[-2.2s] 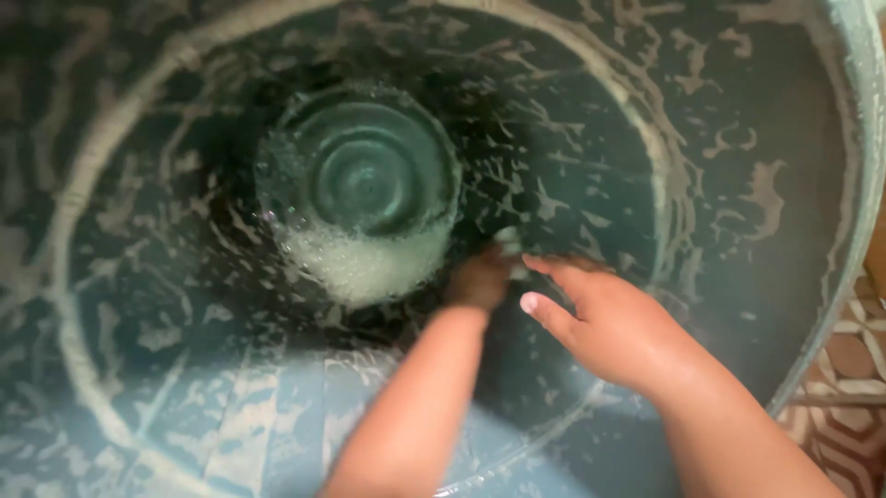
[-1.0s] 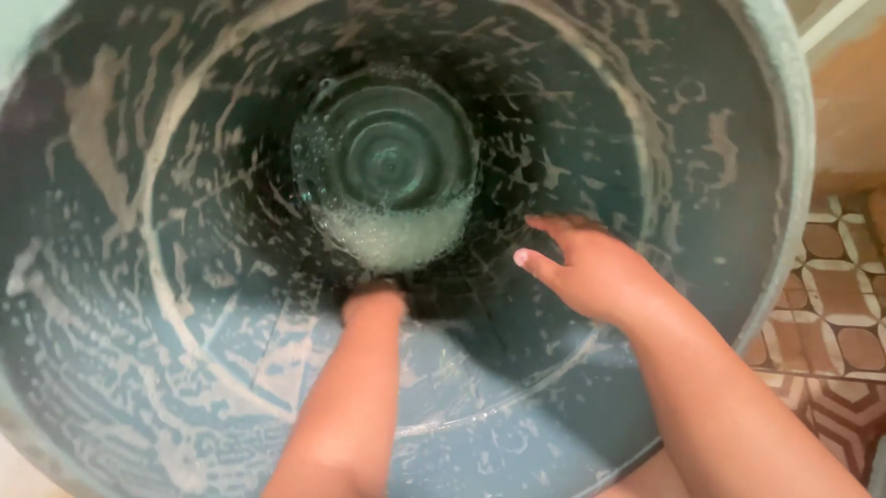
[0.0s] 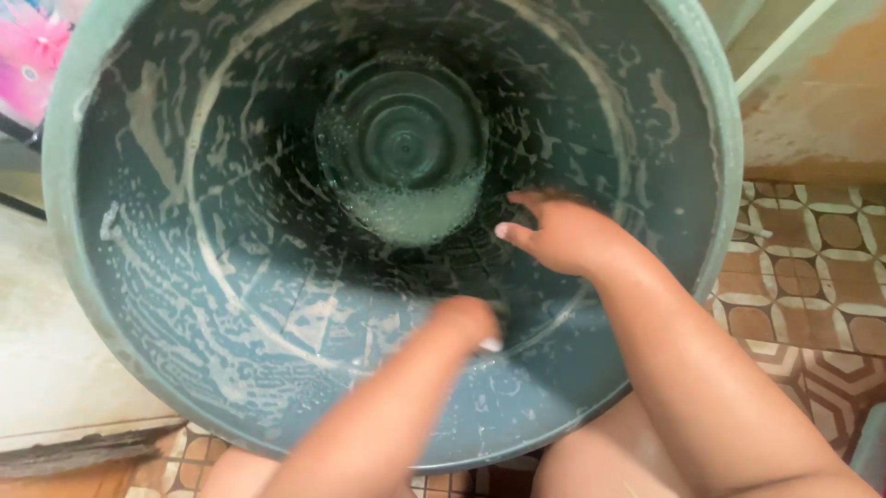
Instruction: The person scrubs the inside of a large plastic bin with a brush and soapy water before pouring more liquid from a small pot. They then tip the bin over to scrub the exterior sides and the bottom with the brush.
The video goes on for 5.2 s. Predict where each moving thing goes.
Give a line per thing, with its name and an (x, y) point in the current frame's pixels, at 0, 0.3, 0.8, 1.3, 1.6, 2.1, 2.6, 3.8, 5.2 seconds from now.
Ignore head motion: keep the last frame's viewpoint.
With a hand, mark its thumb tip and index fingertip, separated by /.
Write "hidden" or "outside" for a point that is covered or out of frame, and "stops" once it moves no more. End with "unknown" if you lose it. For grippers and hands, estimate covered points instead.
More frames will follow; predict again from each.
large grey-green plastic bin: (395, 173) (393, 176) (397, 177) (420, 181) (455, 168) (413, 148) (415, 143) (383, 143) (442, 165)
white scrub brush: (490, 342) (417, 327) (452, 361) (378, 322) (398, 262) (431, 218) (397, 223) (425, 270) (502, 220)
left hand: (491, 334)/(481, 330) (450, 338)/(435, 341) (476, 370)/(459, 367) (394, 287)/(396, 295) (388, 229)/(394, 238) (431, 238)/(414, 224) (407, 236)/(388, 229) (137, 194)/(53, 94) (207, 128)/(160, 14)
right hand: (503, 230)/(516, 193) (503, 235)/(518, 196) (498, 246)/(510, 207) (453, 277)/(466, 266) (415, 267)/(415, 265) (414, 208)/(423, 211) (423, 214)/(425, 208) (438, 277)/(454, 266) (492, 201)/(516, 193)

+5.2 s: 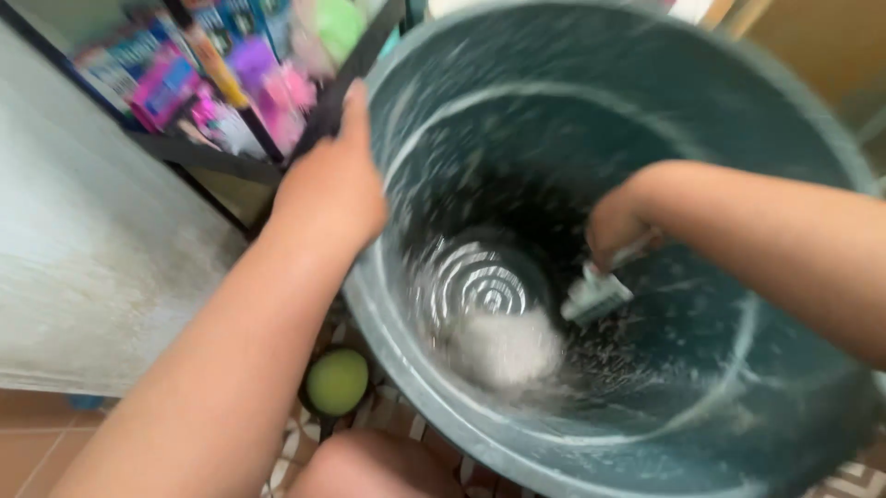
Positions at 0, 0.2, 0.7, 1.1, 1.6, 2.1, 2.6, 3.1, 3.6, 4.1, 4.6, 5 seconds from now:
large grey-green plastic bin: (588, 263) (590, 209) (573, 194) (526, 166) stops
white scrub brush: (598, 290) (565, 251) (558, 248) (511, 271) hidden hidden hidden hidden hidden (507, 186) (507, 153) (553, 181)
left hand: (359, 186)/(339, 80) (419, 134)/(425, 51) (466, 192)/(458, 167) (494, 151)/(493, 117) (525, 177)/(514, 151) (522, 196)/(527, 160) (525, 203)/(540, 153) (522, 197)/(529, 160) (519, 201)/(510, 182) (482, 242)/(466, 234) (442, 242)/(439, 232) (448, 233)/(430, 227)
right hand: (592, 271)/(615, 264) (566, 246)/(581, 241) (571, 249)/(577, 252) (534, 248)/(541, 246) (521, 236)/(530, 235) (527, 243)/(537, 242) (520, 239)/(531, 237) (531, 241)/(544, 240) (507, 257)/(519, 256) (503, 202)/(516, 201) (476, 192)/(483, 193) (528, 185)/(532, 192)

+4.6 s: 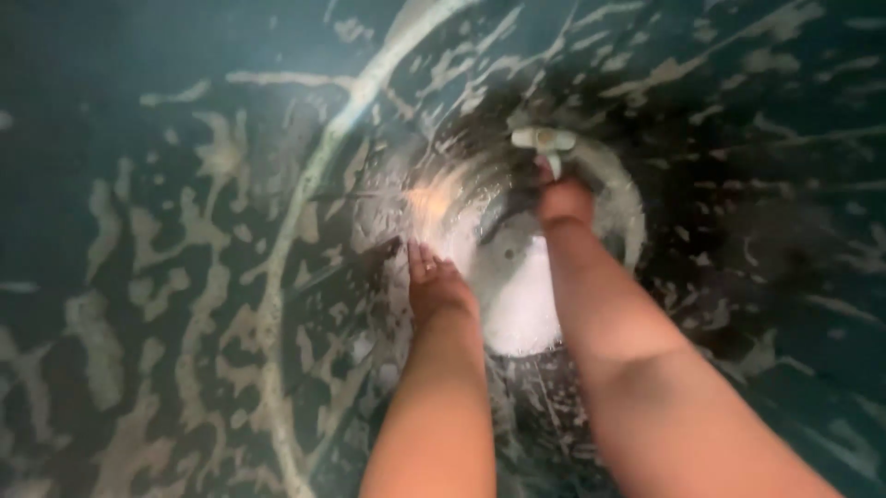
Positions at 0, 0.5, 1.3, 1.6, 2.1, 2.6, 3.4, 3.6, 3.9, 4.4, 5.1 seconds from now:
white scrub brush: (547, 152) (608, 212) (594, 226) (524, 252) (573, 222) (563, 338) (618, 286) (565, 284) (477, 243) (541, 169) (566, 234)
left hand: (409, 282)/(416, 257) (422, 268)/(403, 250) (421, 269)/(400, 255) (406, 286)/(393, 269) (421, 276)/(407, 251) (426, 273)/(412, 247) (428, 286)/(415, 264) (434, 297)/(420, 269) (439, 306)/(421, 263) (440, 300)/(408, 252) (438, 307)/(408, 256)
right hand: (484, 206)/(497, 204) (566, 211)/(573, 218) (543, 242)/(548, 246) (512, 270)/(529, 258) (573, 227)/(560, 235) (557, 268)/(560, 273) (566, 337)/(574, 321) (551, 338)/(551, 320) (480, 262)/(484, 254) (487, 246)/(510, 244) (539, 264)/(555, 252)

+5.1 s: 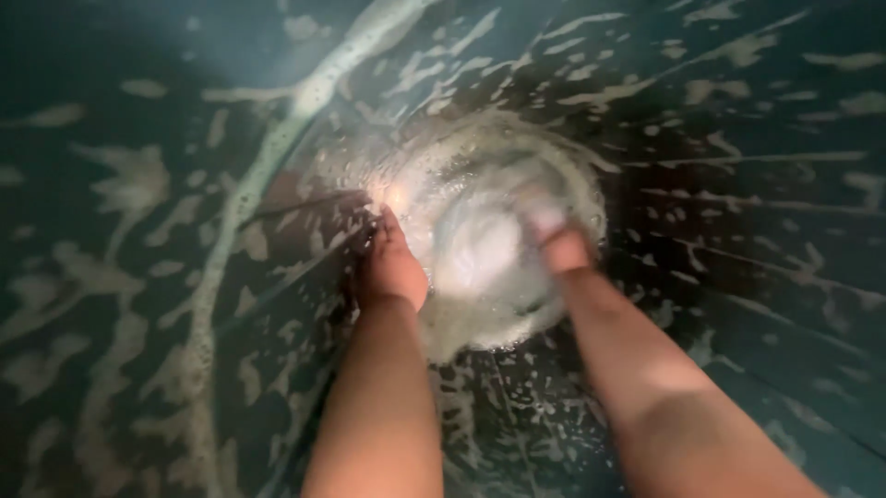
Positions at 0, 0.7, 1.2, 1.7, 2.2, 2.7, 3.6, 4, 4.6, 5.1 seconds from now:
large grey-green plastic bin: (491, 235) (491, 235) (491, 235) (491, 235) (491, 235) (376, 267) (340, 213) (344, 220) outside outside
white scrub brush: (540, 210) (479, 293) (460, 199) (457, 326) (550, 366) (513, 444) hidden hidden (340, 486) outside
left hand: (402, 264)/(378, 207) (402, 254)/(381, 200) (414, 258)/(395, 200) (417, 247)/(388, 202) (401, 338)/(403, 309) (143, 339)/(186, 352) (175, 305)/(189, 288) (172, 331)/(211, 289) outside/(93, 311) outside/(76, 298)
right hand: (509, 236)/(526, 227) (510, 269)/(524, 264) (459, 209)/(477, 207) (449, 333)/(458, 331) (485, 354)/(500, 351) (484, 398)/(489, 395) (387, 347)/(396, 345) (391, 345)/(401, 343) (351, 489)/(372, 496) outside

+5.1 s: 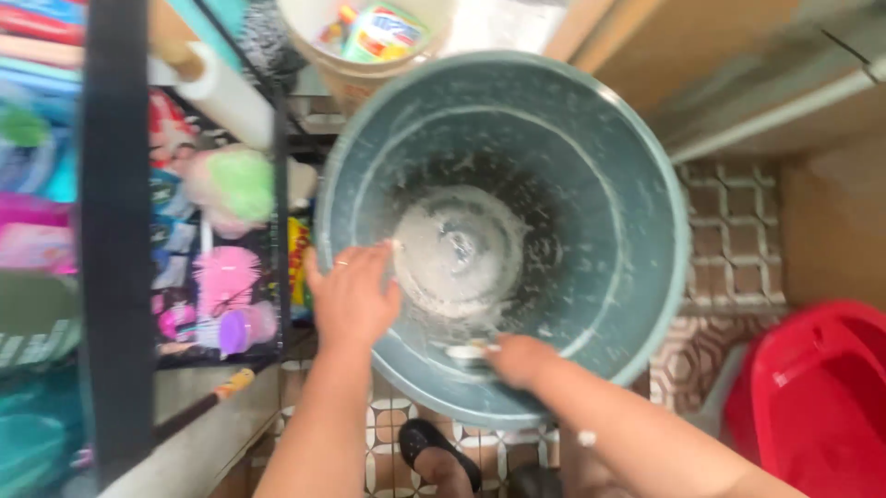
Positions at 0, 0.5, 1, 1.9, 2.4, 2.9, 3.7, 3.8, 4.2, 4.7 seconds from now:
large grey-green plastic bin: (501, 241) (487, 270) (463, 255) (561, 307) (554, 294) (565, 292) (571, 300) stops
white scrub brush: (471, 353) (705, 266) (698, 239) (568, 317) (555, 321) (564, 301) (397, 404) (400, 401) (405, 385) (514, 325)
small dark green pot with handle: (337, 369) (337, 369) (337, 369) (337, 369) (337, 369) (337, 369) (326, 386) (330, 383) (342, 370) (373, 385)
left hand: (389, 282)/(384, 247) (554, 474)/(505, 417) (639, 240)/(615, 239) (488, 342)/(466, 343) (478, 335)/(456, 337) (462, 310)/(444, 309) (334, 417)/(329, 435) (336, 409)/(326, 425) (347, 396)/(349, 408) (389, 430)/(397, 440)
right hand: (490, 350)/(505, 350) (688, 284)/(701, 289) (658, 279)/(667, 260) (580, 346)/(584, 327) (569, 339)/(580, 336) (560, 324)/(578, 323) (406, 425)/(411, 406) (408, 422)/(413, 406) (408, 409)/(414, 396) (525, 366)/(530, 347)

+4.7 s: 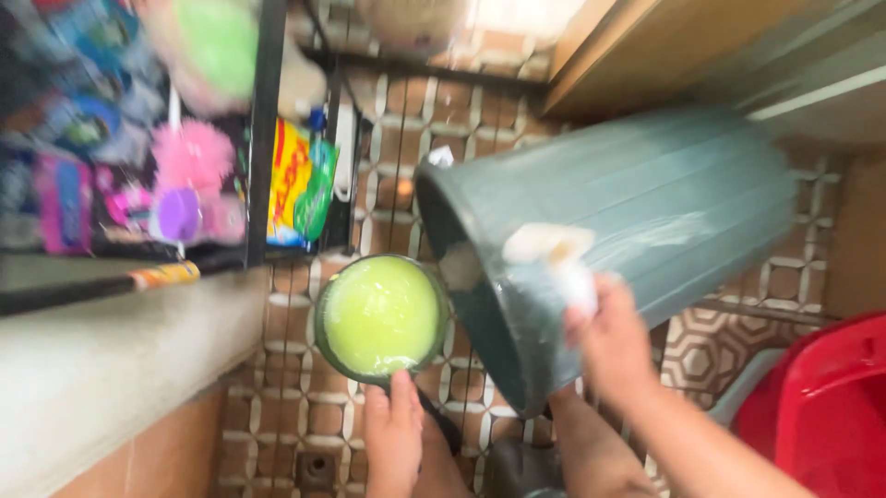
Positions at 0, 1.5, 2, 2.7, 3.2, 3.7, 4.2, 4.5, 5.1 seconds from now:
white scrub brush: (559, 260) (738, 215) (605, 243) (691, 194) (710, 168) (688, 155) (661, 150) (679, 186) (706, 229)
small dark green pot with handle: (382, 320) (473, 226) (501, 215) (518, 200) (530, 175) (508, 174) (437, 185) (430, 191) (415, 240)
left hand: (399, 370)/(407, 383) (496, 290)/(485, 308) (511, 285)/(506, 298) (523, 267)/(516, 282) (530, 248)/(506, 251) (506, 247)/(500, 260) (469, 255)/(454, 271) (474, 257)/(453, 273) (479, 295)/(447, 299)
right hand: (569, 309)/(576, 287) (702, 250)/(707, 258) (621, 273)/(639, 271) (682, 226)/(696, 232) (676, 197)/(686, 201) (662, 188)/(677, 199) (652, 167)/(669, 175) (655, 211)/(674, 220) (696, 259)/(715, 266)

